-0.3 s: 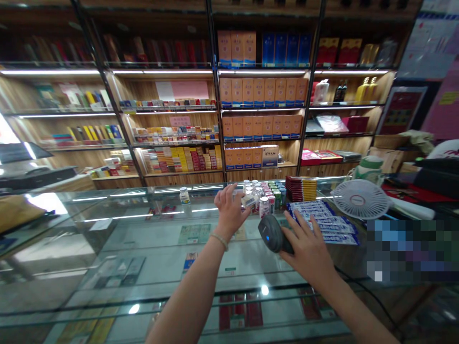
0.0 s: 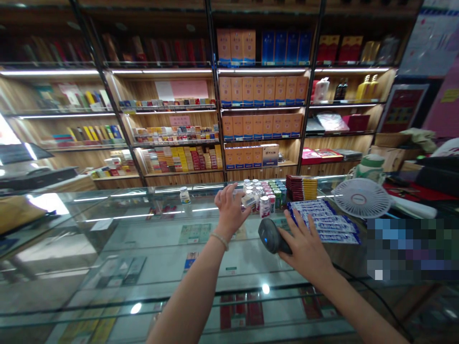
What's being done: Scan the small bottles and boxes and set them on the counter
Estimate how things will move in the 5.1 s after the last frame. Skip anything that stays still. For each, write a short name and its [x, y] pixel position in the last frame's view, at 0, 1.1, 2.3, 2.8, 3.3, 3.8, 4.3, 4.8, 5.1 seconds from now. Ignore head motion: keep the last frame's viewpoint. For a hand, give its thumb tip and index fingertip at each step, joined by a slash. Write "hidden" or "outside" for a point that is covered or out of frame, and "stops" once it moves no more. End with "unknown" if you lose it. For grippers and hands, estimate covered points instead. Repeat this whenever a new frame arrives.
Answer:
dark grey barcode scanner: [278, 240] [284, 256] stops
small white-capped bottle: [248, 200] [249, 200] [258, 200] [262, 202] [260, 202] [259, 200] [261, 198] [261, 196] [257, 195]
left hand: [248, 207]/[244, 196] [248, 207]/[245, 196] [256, 206]/[255, 203] [258, 208]/[258, 206] [264, 212]/[255, 198] [259, 208]/[255, 203] [260, 207]/[260, 201] [258, 204]/[258, 200] [254, 204]/[253, 203]
right hand: [276, 249]/[276, 230] [276, 221]/[269, 205] [265, 201]/[261, 186] [266, 205]/[263, 189] [265, 201]/[269, 191] [266, 199]/[265, 188] [266, 198]/[265, 193] [265, 198]/[266, 198] [261, 195]/[263, 197]

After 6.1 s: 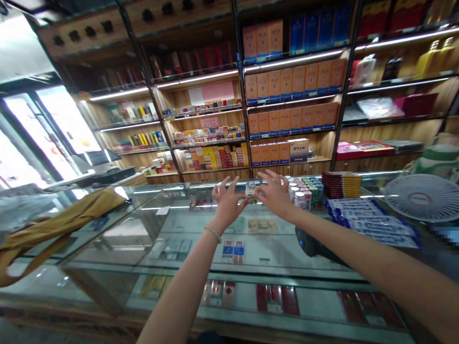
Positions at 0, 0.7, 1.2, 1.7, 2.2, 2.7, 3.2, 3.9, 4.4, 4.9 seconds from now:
small white-capped bottle: [250, 193] [224, 207] [223, 209] [223, 209] [221, 203] [219, 198] [219, 196] stops
left hand: [248, 201]/[246, 201] [222, 217]/[222, 217] [222, 220]/[221, 219] [220, 218]/[218, 216] [218, 211]/[217, 211] [216, 205]/[216, 205] [217, 203]/[217, 202] stops
right hand: [254, 192]/[256, 194] [229, 209]/[229, 211] [228, 214]/[228, 212] [229, 214]/[230, 214] [227, 208]/[226, 209] [225, 201]/[224, 203] stops

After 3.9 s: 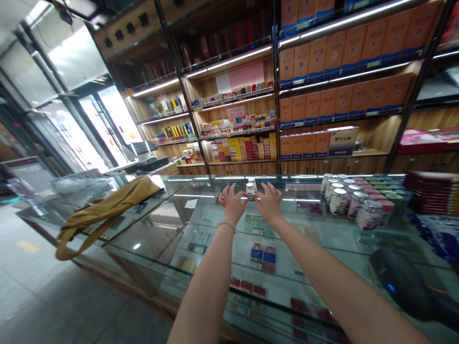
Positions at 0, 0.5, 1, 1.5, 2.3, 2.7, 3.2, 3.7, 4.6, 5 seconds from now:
left hand: [246, 200]/[246, 198] [246, 201]/[247, 197] [246, 201]/[247, 197] [245, 196]/[241, 184] [269, 176]/[266, 161] [303, 172]/[298, 158] [327, 175]/[319, 165] [334, 187]/[324, 175] [335, 200]/[331, 198] [337, 205]/[333, 205]
right hand: [259, 199]/[254, 197] [258, 200]/[254, 196] [259, 200]/[255, 197] [259, 196]/[261, 184] [290, 171]/[287, 156] [336, 172]/[328, 156] [368, 174]/[360, 160] [364, 185]/[355, 174] [350, 188]/[341, 187] [354, 196]/[344, 191]

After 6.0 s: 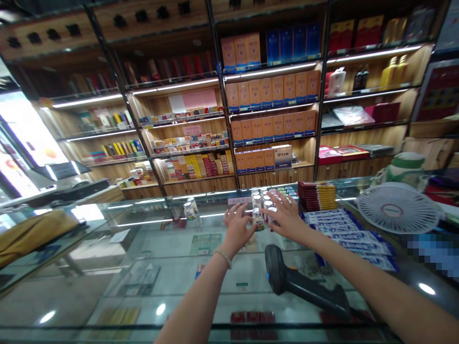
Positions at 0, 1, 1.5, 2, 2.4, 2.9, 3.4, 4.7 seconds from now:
dark grey barcode scanner: [294, 280] [294, 280] [294, 280] [294, 280] [294, 280] [294, 280] [294, 280] [288, 271]
small white-capped bottle: [258, 218] [264, 218] [267, 218] [268, 217] [263, 217] [264, 219] [263, 220] [258, 217]
left hand: [256, 226]/[254, 223] [259, 220]/[260, 219] [260, 220]/[263, 217] [260, 220]/[260, 214] [263, 227]/[258, 212] [263, 226]/[258, 215] [263, 226]/[259, 213] [259, 224]/[255, 211]
right hand: [270, 223]/[260, 210] [272, 222]/[270, 207] [271, 223]/[268, 205] [271, 223]/[275, 210] [272, 219]/[277, 210] [272, 218]/[278, 213] [271, 216]/[277, 212] [296, 284]/[289, 267]

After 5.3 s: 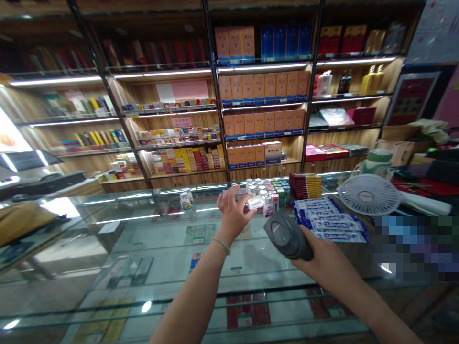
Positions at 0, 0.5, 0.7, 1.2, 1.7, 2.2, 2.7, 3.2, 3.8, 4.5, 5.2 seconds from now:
dark grey barcode scanner: [290, 238] [283, 234] [278, 235] [274, 240] [273, 243] [281, 251] stops
small white-capped bottle: [255, 203] [254, 201] [253, 202] [253, 202] [253, 201] [253, 200] [251, 196] [250, 194] [252, 193] [248, 196] [251, 198]
right hand: [294, 255]/[289, 239] [290, 244]/[283, 231] [284, 243]/[283, 232] [273, 250]/[277, 236] [272, 252]/[274, 234] [274, 205]/[272, 194] [265, 199]/[258, 184] [257, 193]/[250, 180] [257, 199]/[257, 187] [244, 193]/[253, 187] [253, 190]/[256, 187]

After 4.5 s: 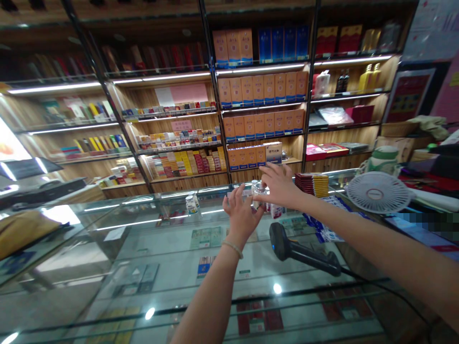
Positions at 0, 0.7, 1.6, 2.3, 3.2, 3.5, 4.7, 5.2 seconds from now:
small white-capped bottle: [257, 197] [261, 199] [222, 214] [194, 236] [190, 229] [187, 222] [187, 216] [187, 214]
left hand: [261, 206]/[255, 201] [260, 207]/[260, 200] [226, 227]/[225, 215] [195, 249]/[196, 239] [187, 241]/[184, 239] [185, 232]/[183, 231] [183, 224]/[180, 219] [183, 226]/[182, 223]
right hand: [253, 194]/[262, 188] [262, 191]/[264, 188] [230, 216]/[230, 215] [201, 238]/[201, 239] [197, 235]/[198, 237] [194, 226]/[195, 229] [196, 220]/[195, 216] [196, 223]/[193, 220]

